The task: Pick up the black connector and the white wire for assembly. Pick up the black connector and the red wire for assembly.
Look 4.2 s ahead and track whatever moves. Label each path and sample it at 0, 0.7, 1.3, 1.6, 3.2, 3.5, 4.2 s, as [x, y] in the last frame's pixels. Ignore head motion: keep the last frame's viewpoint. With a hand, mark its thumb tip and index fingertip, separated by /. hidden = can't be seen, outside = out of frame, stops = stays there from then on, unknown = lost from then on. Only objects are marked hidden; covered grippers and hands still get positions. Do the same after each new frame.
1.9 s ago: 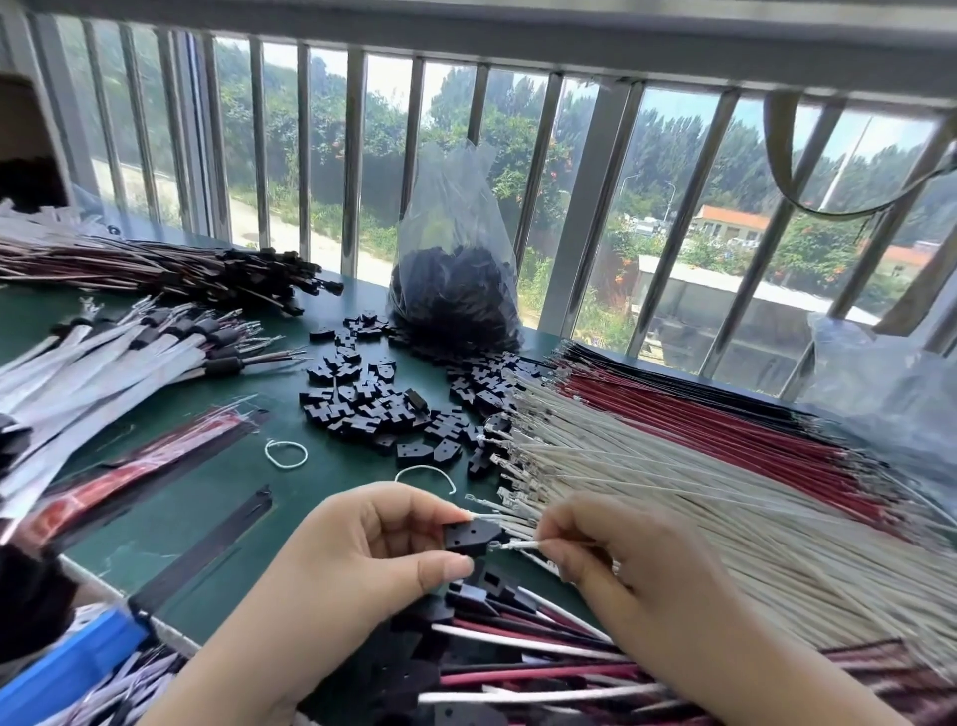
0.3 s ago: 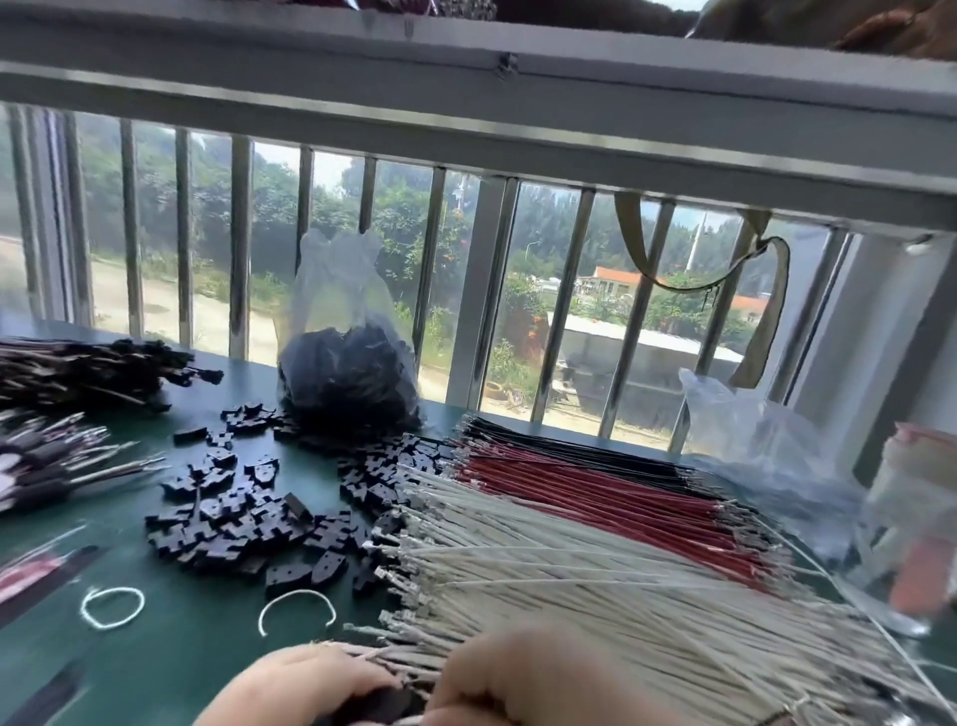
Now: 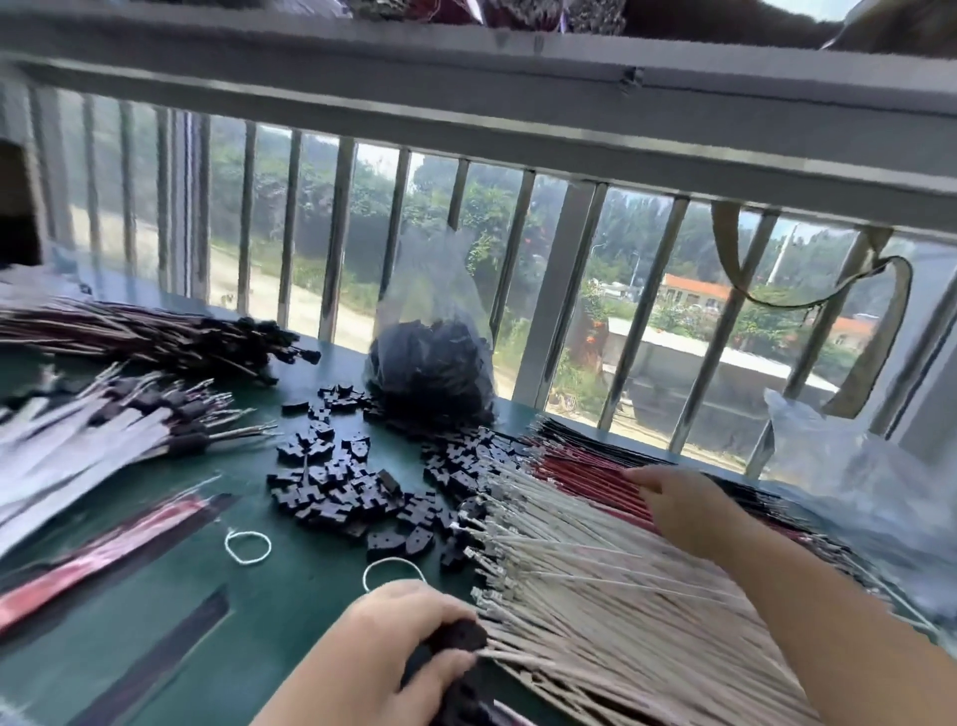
black connector: hidden [454, 628] [470, 656] [474, 658] hidden hidden [470, 662]
white wire: hidden outside [582, 721] [569, 709] hidden hidden outside
red wire: hidden [776, 509] [718, 650] [720, 650] hidden hidden [674, 695]

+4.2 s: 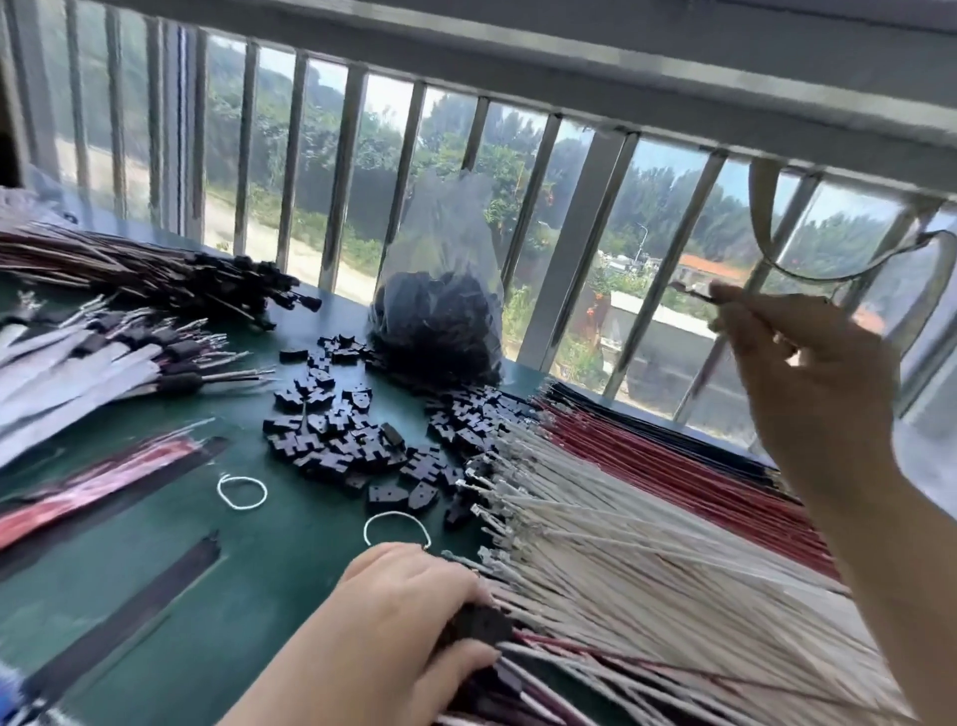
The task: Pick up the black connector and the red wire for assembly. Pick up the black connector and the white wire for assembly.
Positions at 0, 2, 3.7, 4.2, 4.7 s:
black connector: [481, 624] outside hidden [483, 719] [483, 719]
red wire: [703, 672] outside hidden hidden hidden
black wire: [815, 341] outside [765, 696] stops
left hand: [505, 674]/[497, 653] [461, 593]/[519, 616] unknown
right hand: [723, 301]/[718, 280] [637, 697]/[601, 707] unknown

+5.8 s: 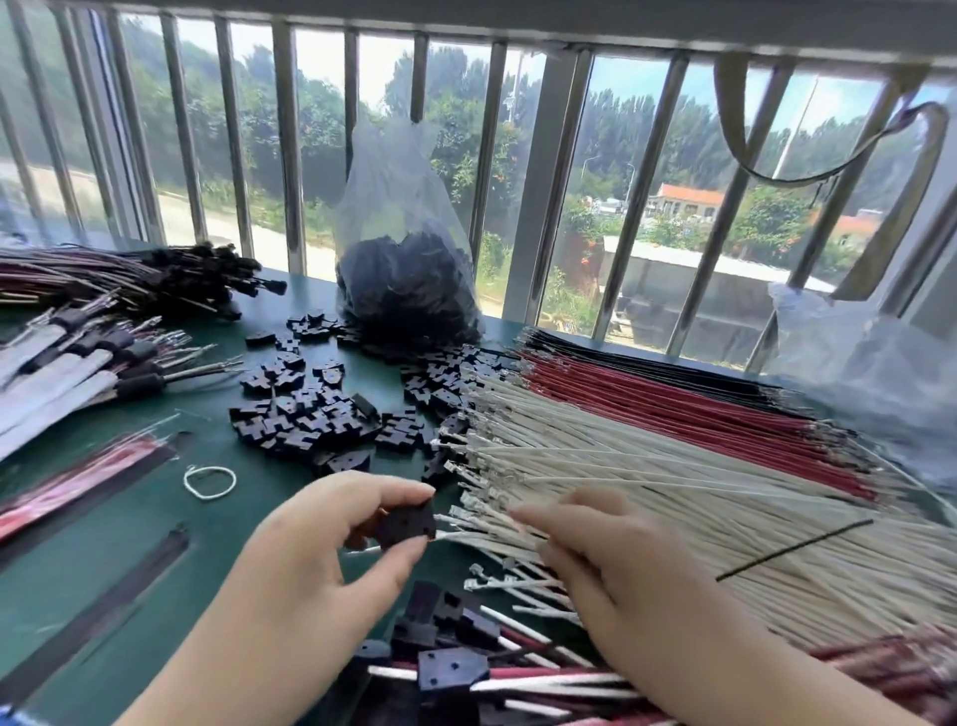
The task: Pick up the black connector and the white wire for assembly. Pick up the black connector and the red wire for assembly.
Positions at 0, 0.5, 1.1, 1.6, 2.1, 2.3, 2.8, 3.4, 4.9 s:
black connector: [404, 524] [426, 548] [430, 565] [436, 576] [444, 592] [448, 605] [464, 599] [469, 531] [467, 537]
white wire: [613, 551] [591, 582] [604, 591] [608, 594] [600, 604] [600, 620] [597, 607] [621, 579] [648, 584]
left hand: [424, 553]/[450, 510] [474, 568]/[449, 546] [446, 600]/[465, 547] [477, 629]/[448, 604] [479, 632]/[488, 552] [489, 638]/[483, 611] [512, 644]/[506, 602] [484, 545]/[490, 527] [465, 526]/[471, 538]
right hand: [527, 553]/[482, 519] [498, 579]/[479, 550] [515, 575]/[503, 568] [514, 589]/[506, 582] [518, 595]/[508, 597] [513, 613]/[503, 611] [497, 610]/[499, 617] [525, 564]/[521, 563] [626, 376]/[617, 379]

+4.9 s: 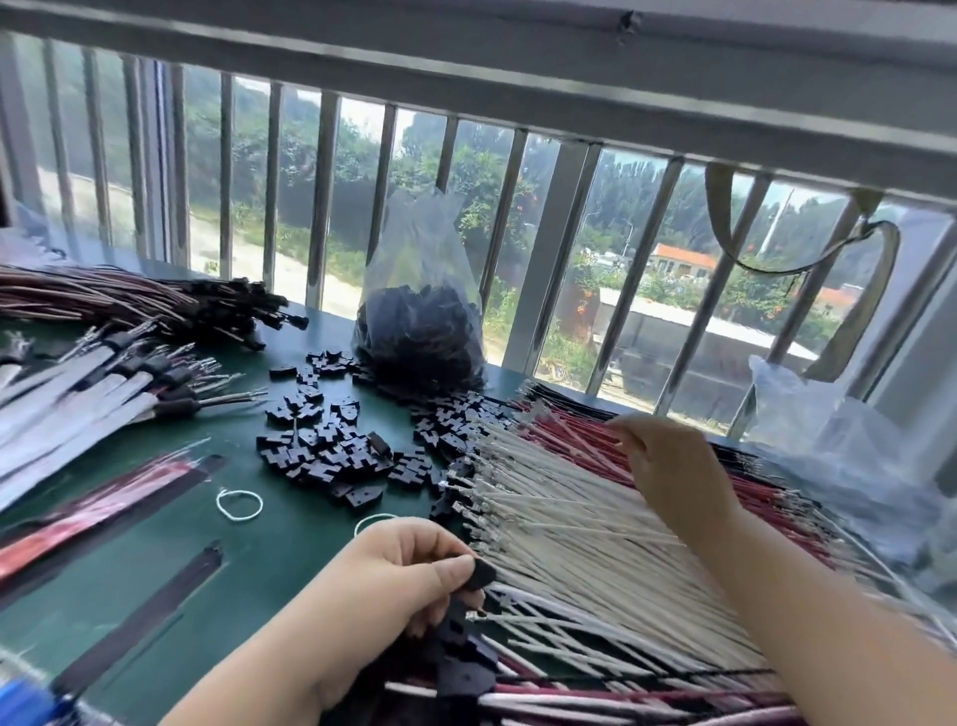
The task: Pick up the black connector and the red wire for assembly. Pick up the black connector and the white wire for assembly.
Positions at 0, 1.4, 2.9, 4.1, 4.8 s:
white wire: [628, 626] [581, 643] [578, 646] hidden hidden
red wire: [673, 467] [731, 610] [653, 618] hidden hidden
left hand: [472, 564]/[478, 574] [503, 602]/[492, 583] [485, 595]/[491, 610] unknown
right hand: [617, 437]/[609, 439] [545, 599]/[547, 572] [544, 620]/[543, 602] unknown

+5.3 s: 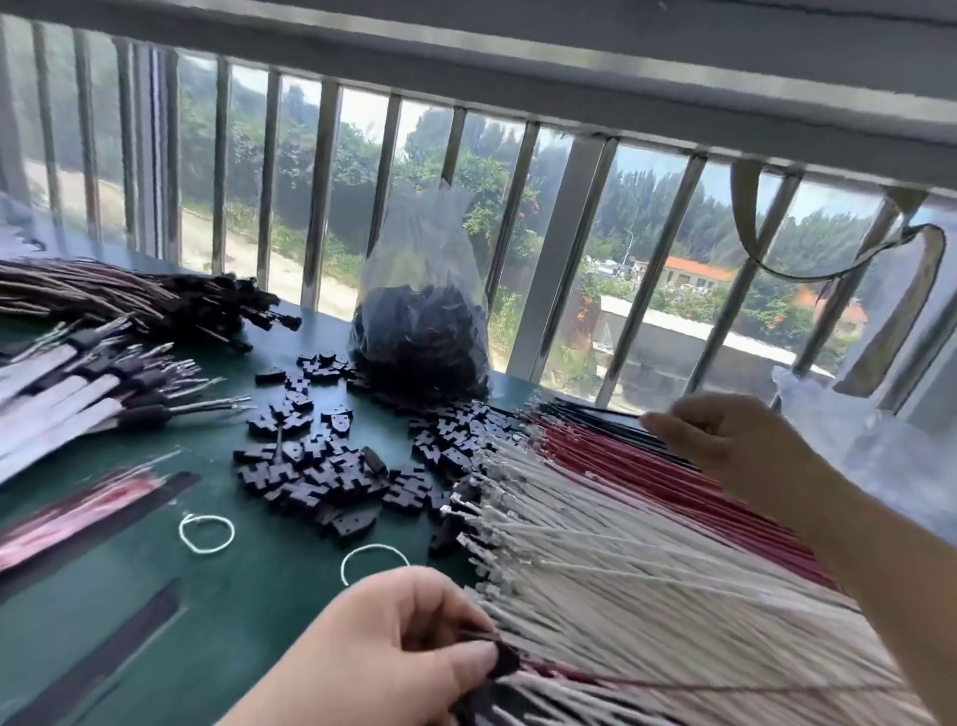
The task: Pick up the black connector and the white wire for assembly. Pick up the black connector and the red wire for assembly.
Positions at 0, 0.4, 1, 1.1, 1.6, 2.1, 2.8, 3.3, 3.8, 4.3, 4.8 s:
black connector: hidden [487, 658] [514, 683] [514, 684] [516, 681] [516, 688] [524, 718] [525, 687] [508, 680] [522, 700] outside
red wire: hidden [725, 715] outside outside outside outside outside outside [563, 716] outside hidden
black wire: hidden [772, 627] [740, 723] outside [718, 716] outside [695, 715] [670, 720] [666, 719] [691, 725] hidden

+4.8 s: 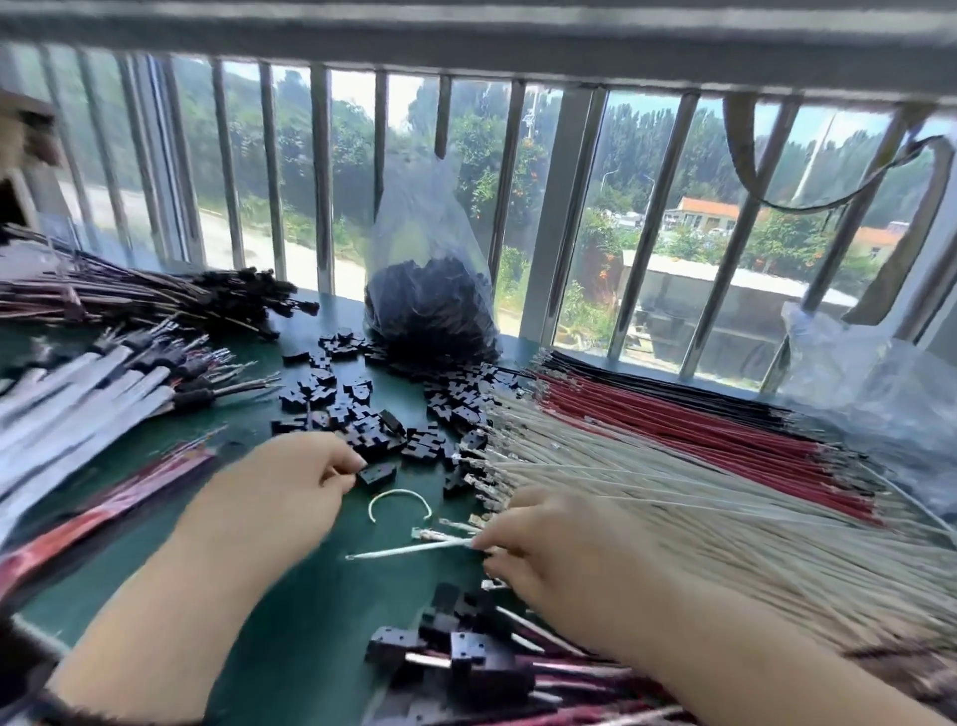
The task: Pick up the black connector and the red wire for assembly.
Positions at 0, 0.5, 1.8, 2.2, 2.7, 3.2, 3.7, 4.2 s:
black connector: [377, 475] [382, 469] [369, 512] [393, 533] [387, 534] [389, 535] [393, 547] [412, 555]
white wire: hidden hidden [542, 520] [547, 550] [531, 529] [529, 541] [523, 560] [530, 575]
left hand: [352, 456]/[369, 468] [394, 465]/[403, 430] [360, 502]/[392, 475] [393, 581]/[406, 509] [401, 607]/[397, 520] [403, 611]/[397, 530] [417, 610]/[397, 537] [439, 605]/[424, 543]
right hand: [478, 556]/[464, 549] [520, 541]/[500, 542] [445, 516]/[427, 506] [459, 522]/[465, 558] [459, 522]/[453, 550] [449, 535]/[443, 558] [440, 537]/[445, 598] [431, 539]/[437, 601]

